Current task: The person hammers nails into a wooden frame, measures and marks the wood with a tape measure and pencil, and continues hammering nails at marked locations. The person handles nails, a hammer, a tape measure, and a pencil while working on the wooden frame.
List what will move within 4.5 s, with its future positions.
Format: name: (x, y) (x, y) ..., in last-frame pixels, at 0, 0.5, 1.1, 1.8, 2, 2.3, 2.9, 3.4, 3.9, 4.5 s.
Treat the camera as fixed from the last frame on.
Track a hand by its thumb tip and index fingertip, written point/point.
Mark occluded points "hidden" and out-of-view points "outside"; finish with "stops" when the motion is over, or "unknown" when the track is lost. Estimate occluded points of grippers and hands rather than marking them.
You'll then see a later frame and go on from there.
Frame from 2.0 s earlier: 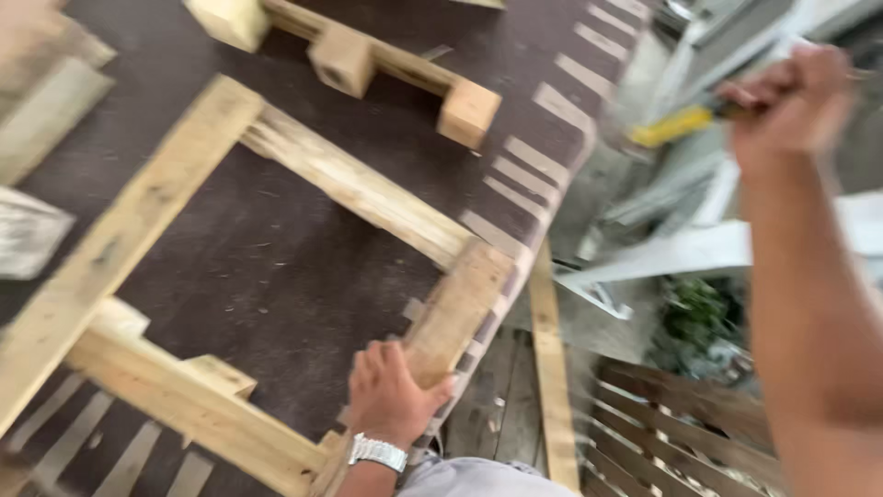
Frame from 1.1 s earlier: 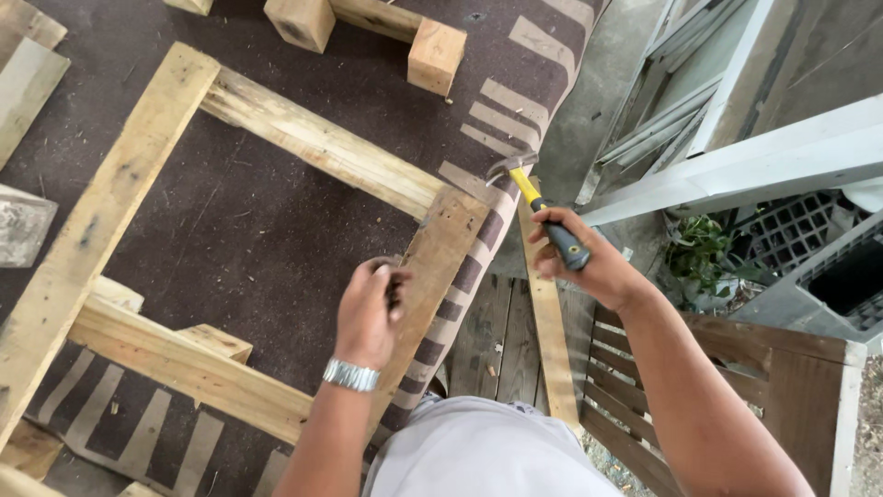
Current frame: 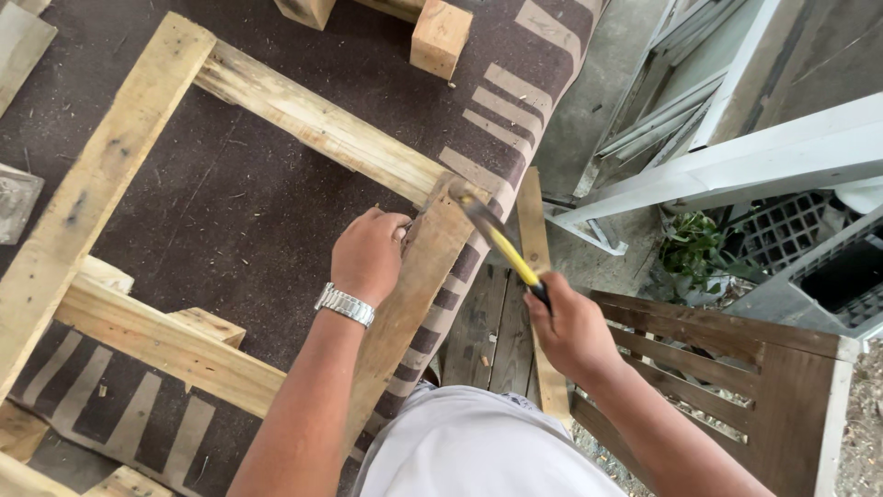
claw hammer with yellow and black handle: (508, 250) (533, 254) (519, 245) (542, 209) (706, 244) (609, 180) (606, 257) (507, 241) (521, 198) (739, 265)
small metal nail: (403, 232) (444, 206) (448, 210) hidden hidden hidden hidden hidden hidden hidden
left hand: (401, 226)/(405, 216) (453, 205)/(451, 196) (455, 206)/(453, 206) (453, 209)/(435, 193) (449, 285)/(400, 246) (447, 293)/(393, 254) (441, 289)/(391, 253) (440, 288)/(389, 245) (438, 280)/(383, 238) (442, 288)/(392, 247)
right hand: (526, 294)/(539, 291) (542, 303)/(547, 320) (531, 291)/(539, 294) (559, 281)/(564, 290) (597, 304)/(592, 290) (588, 278)/(586, 264) (558, 263)/(556, 274) (520, 281)/(536, 274) (554, 260)/(560, 270) (583, 263)/(583, 270)

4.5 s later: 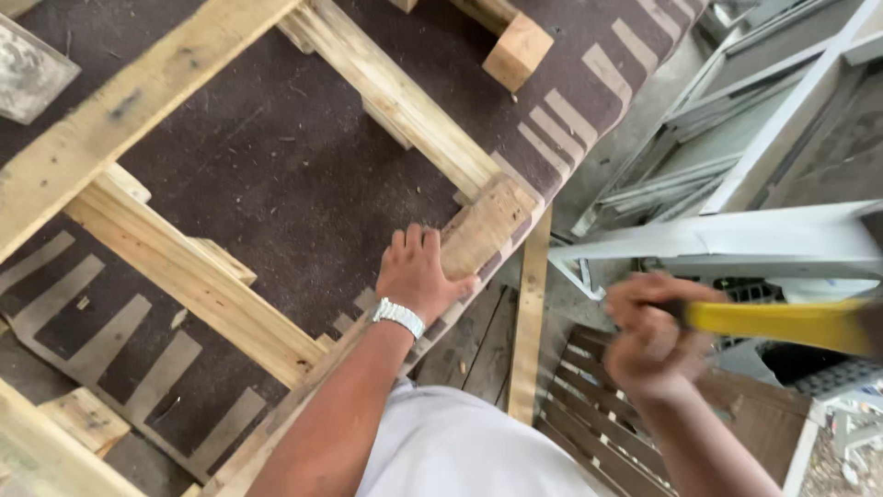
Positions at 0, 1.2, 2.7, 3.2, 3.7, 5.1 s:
claw hammer with yellow and black handle: (766, 320) (539, 213) (346, 368) (147, 326) stops
left hand: (473, 285)/(430, 234) outside/(315, 482) (202, 474)/(203, 451) (189, 469)/(182, 444) outside outside
right hand: (621, 290)/(616, 297) (531, 271)/(539, 277) (344, 462)/(369, 425) (206, 424)/(223, 411) (236, 404)/(245, 394) (267, 392)/(272, 373)

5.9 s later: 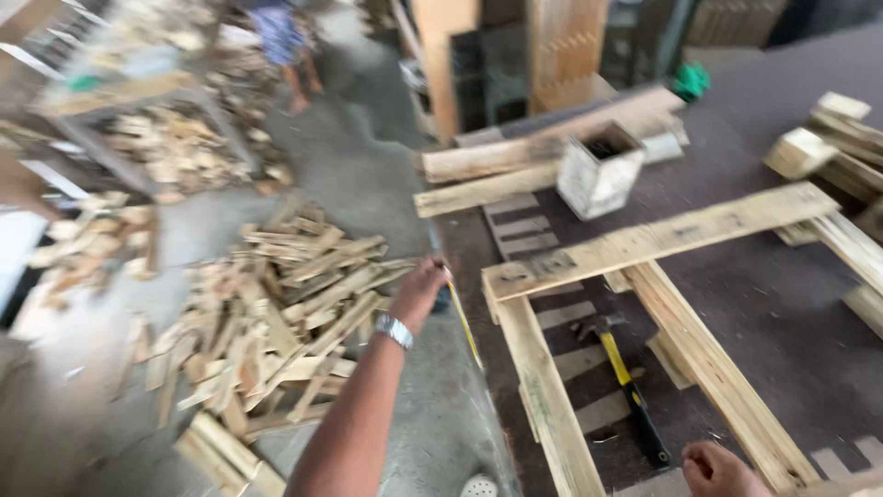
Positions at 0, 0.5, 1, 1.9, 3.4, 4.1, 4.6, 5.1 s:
black and red tape measure with yellow blade: (439, 297) outside outside outside outside outside outside outside
yellow pencil: (464, 320) (594, 481) outside outside outside outside outside outside
left hand: (451, 277)/(451, 276) outside outside outside outside outside stops
right hand: (674, 466)/(680, 455) outside outside outside outside outside outside outside

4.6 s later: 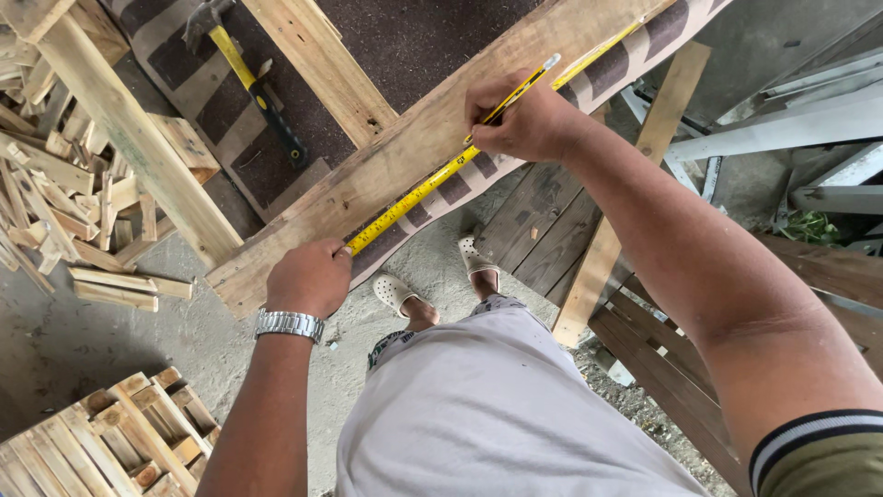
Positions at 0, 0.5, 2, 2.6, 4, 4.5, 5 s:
black and red tape measure with yellow blade: (335, 276) (333, 285) (349, 373) (195, 392) (175, 225) (204, 244) (204, 244)
yellow pencil: (516, 94) (518, 93) (548, 206) (597, 187) hidden (425, 191) (408, 206)
short wooden crosspiece with blocks: (315, 55) (315, 55) (315, 55) (315, 55) (315, 55) (290, 16) (293, 28)
left hand: (345, 252)/(343, 257) (344, 253)/(344, 260) (367, 342)/(354, 340) (216, 352)/(215, 344) (235, 239)/(184, 203) (233, 37)/(196, 15) outside
right hand: (481, 133)/(478, 130) (479, 131)/(479, 128) (538, 187)/(519, 179) (554, 195)/(557, 181) unknown

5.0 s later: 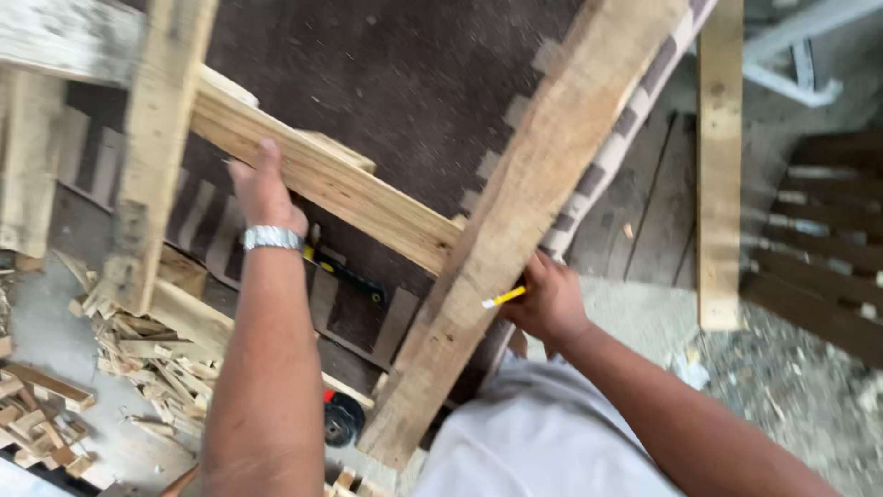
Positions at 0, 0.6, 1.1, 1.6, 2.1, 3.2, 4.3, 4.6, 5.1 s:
yellow pencil: (506, 295) (510, 284) (509, 271) (513, 264) (515, 263) (515, 258) stops
short wooden crosspiece with blocks: (324, 182) (306, 174) (312, 178) (321, 176) (344, 176) (349, 174) (349, 174) (349, 173) (344, 169)
left hand: (268, 135)/(233, 149) (256, 135)/(251, 136) (250, 126)/(248, 125) (252, 126)/(248, 126) (462, 266)/(440, 278) (476, 273)/(466, 275) (471, 273)/(459, 284) (474, 273)/(462, 280) (474, 272)/(465, 274)
right hand: (495, 305)/(506, 256) (498, 297)/(520, 246) (504, 292)/(524, 236) (505, 287)/(526, 231) (504, 285)/(530, 228) stops

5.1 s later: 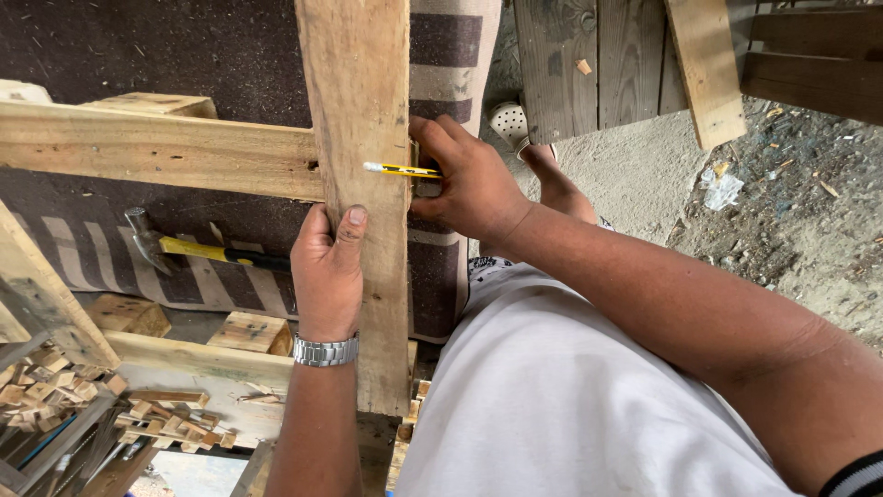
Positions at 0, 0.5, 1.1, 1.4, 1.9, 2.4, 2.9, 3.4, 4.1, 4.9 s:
black and red tape measure with yellow blade: hidden hidden (315, 391) (360, 490) (507, 464) (477, 477) (457, 410) (447, 369) (434, 375) (461, 422)
yellow pencil: (406, 170) (422, 129) (664, 148) (521, 288) (494, 389) (654, 83) (460, 20) (551, 3) (644, 60) (654, 84)
short wooden crosspiece with blocks: (163, 149) (140, 145) (170, 130) stops
left hand: (359, 211)/(362, 211) (345, 218)/(340, 218) (344, 364)/(295, 365) (351, 448)/(343, 419) (511, 431)/(490, 385) (470, 374)/(476, 378) (440, 333)/(444, 335) (430, 315)/(442, 318) (422, 318)/(436, 329) (449, 372)/(461, 380)
right hand: (411, 200)/(407, 121) (439, 190)/(427, 97) (659, 183)/(660, 170) (536, 327)/(536, 317) (514, 421)/(515, 407) (601, 149)/(600, 147) (462, 94)/(466, 97) (557, 60)/(548, 78) (644, 104)/(639, 109) (657, 124)/(650, 129)

